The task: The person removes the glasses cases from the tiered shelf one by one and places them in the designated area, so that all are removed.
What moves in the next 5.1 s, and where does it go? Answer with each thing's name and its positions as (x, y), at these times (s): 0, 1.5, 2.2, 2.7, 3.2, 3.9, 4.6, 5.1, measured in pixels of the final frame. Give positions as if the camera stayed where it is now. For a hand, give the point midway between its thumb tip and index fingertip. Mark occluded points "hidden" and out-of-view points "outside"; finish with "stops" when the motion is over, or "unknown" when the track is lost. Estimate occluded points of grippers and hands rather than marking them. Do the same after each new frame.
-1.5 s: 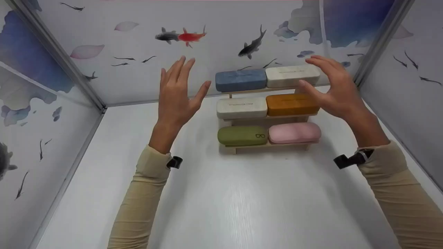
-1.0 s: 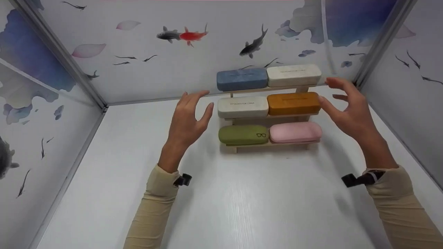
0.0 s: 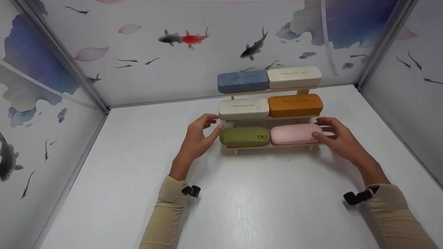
olive green glasses case: (244, 137) (244, 137) (245, 137) (244, 135) (235, 124) (207, 106) (193, 107) (190, 116)
left hand: (224, 123) (234, 137) (234, 137) (232, 134) (222, 125) (196, 112) (183, 112) (182, 119)
right hand: (316, 127) (311, 137) stops

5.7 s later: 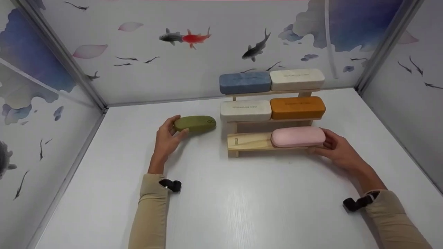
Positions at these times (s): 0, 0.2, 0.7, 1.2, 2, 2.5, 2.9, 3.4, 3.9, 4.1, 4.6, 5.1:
olive green glasses case: (195, 124) (198, 125) (201, 119) (204, 116) (204, 116) (202, 122) stops
left hand: (188, 124) (190, 124) (191, 121) (194, 118) (193, 118) (201, 106) (230, 107) (259, 125) (274, 136) (278, 137) (283, 138) (285, 138)

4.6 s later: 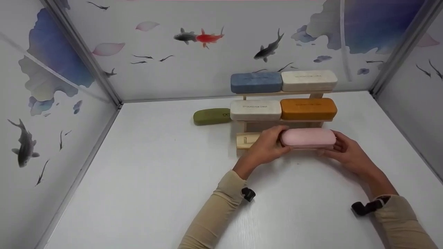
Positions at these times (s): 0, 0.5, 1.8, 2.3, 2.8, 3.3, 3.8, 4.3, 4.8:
pink glasses case: (309, 138) (308, 137) (303, 132) (296, 122) (274, 106) (253, 98) (239, 94) (216, 93) (199, 98)
left hand: (293, 138) (294, 138) (290, 132) (281, 124) (258, 111) (238, 103) (224, 99) (204, 99) (187, 103)

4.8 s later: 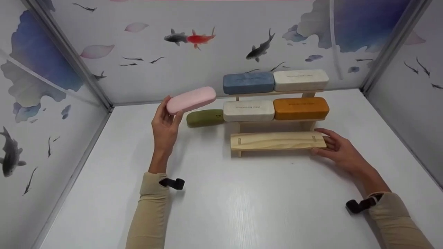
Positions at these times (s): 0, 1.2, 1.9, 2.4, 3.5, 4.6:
pink glasses case: (191, 100) (168, 117) (164, 120) stops
left hand: (180, 105) (159, 118) (155, 120) (151, 123) (152, 122) (205, 100)

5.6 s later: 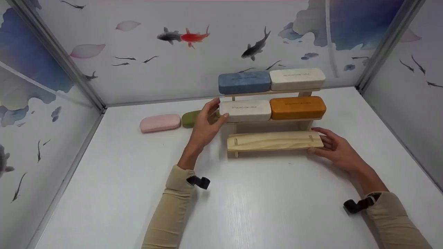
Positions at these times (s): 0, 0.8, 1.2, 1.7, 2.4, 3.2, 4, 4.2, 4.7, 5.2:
off-white rectangular glasses case: (245, 111) (245, 111) (245, 111) (245, 111) (243, 111) (231, 109) (210, 109) (203, 110) (199, 117) (204, 127)
left hand: (227, 108) (229, 111) (229, 112) (229, 112) (228, 112) (217, 110) (195, 112) (189, 114) (188, 119) (194, 126)

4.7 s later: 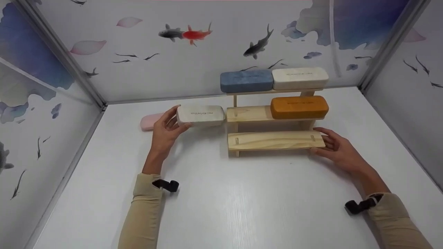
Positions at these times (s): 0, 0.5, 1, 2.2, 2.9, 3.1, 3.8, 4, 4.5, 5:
off-white rectangular glasses case: (201, 116) (206, 126) (205, 130) (203, 130) (204, 130) (198, 131) stops
left hand: (189, 117) (195, 124) (195, 132) (194, 131) (194, 129) (198, 122) (231, 112) (238, 111) (257, 111) (265, 109)

